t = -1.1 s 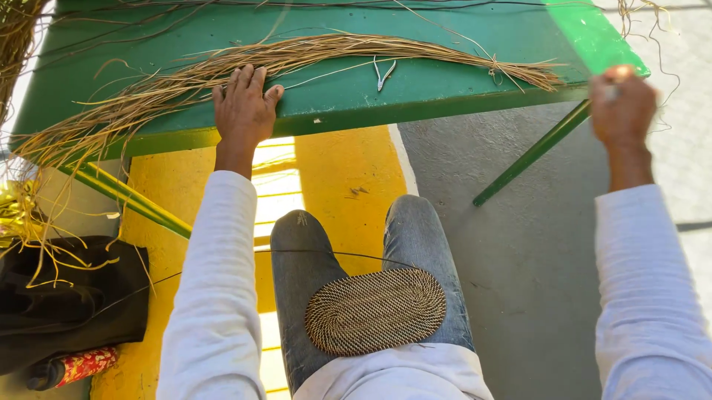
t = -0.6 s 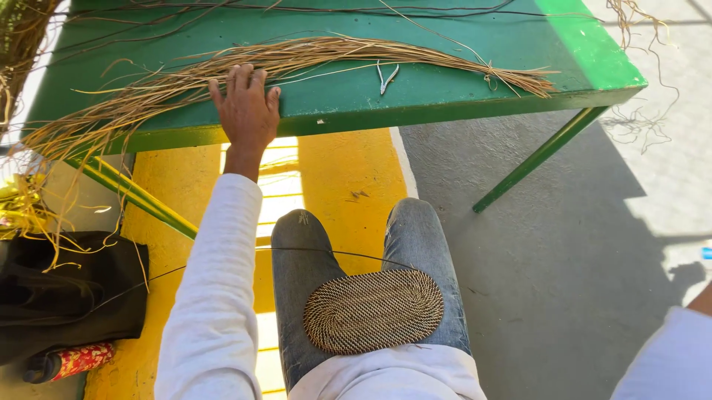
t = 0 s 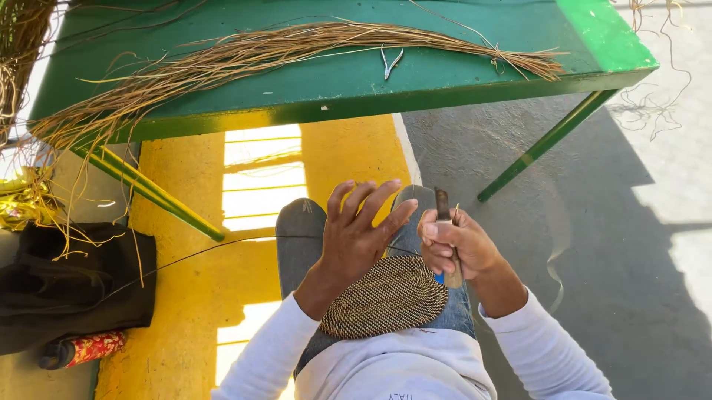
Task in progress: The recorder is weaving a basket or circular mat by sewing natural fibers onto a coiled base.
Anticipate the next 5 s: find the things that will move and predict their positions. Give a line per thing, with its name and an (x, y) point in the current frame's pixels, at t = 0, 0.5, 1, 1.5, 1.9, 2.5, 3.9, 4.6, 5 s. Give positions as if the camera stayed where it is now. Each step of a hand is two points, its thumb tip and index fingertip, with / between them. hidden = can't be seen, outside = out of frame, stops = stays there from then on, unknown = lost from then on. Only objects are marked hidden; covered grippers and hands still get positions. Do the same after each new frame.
knife with wooden handle and white band: (447, 237) (449, 264) (435, 267) (429, 266) (434, 264) (471, 238) (416, 250) (427, 279) (431, 282)
single thin tan fiber strand: (414, 198) (427, 235) (395, 237) (403, 268) (403, 269) (386, 262) (386, 258) (387, 257) (376, 246)
small blue-handled awl: (439, 278) (443, 301) hidden hidden hidden hidden hidden hidden hidden
left hand: (401, 222)/(413, 202) (410, 256)/(411, 238) (390, 247)/(397, 256) (395, 268)/(398, 284) (394, 272)/(397, 289) (378, 269)/(382, 285) (383, 263)/(379, 259) (384, 265)/(377, 265) (369, 252)/(367, 256)
right hand: (430, 223)/(433, 236) (433, 255)/(435, 267) (427, 238)/(419, 255) (417, 266)/(415, 255) (419, 262)/(417, 244) (459, 225)/(453, 214) (399, 251)/(399, 233) (403, 251)/(402, 238) (410, 256)/(399, 238)

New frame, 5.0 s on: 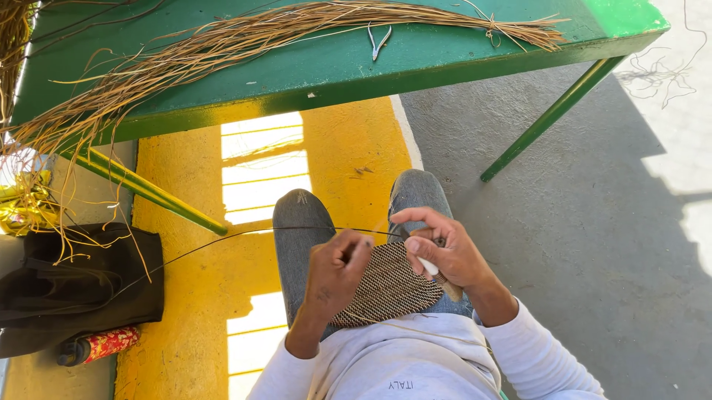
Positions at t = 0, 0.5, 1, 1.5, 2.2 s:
knife with wooden handle and white band: (429, 267) (421, 274) (456, 107) (408, 30) (423, 29)
single thin tan fiber strand: (375, 233) (395, 242) (366, 240) (372, 236) (393, 212)
small blue-handled awl: hidden (423, 291) hidden hidden (436, 219)
left hand: (368, 239)/(366, 244) (384, 254)/(384, 264) (349, 257)/(353, 269) (361, 252)/(364, 266) (395, 209)/(391, 214)
right hand: (409, 242)/(398, 225) (404, 248)/(396, 244) (431, 82)/(432, 86) (401, 27)/(399, 20) (437, 231)/(432, 234)

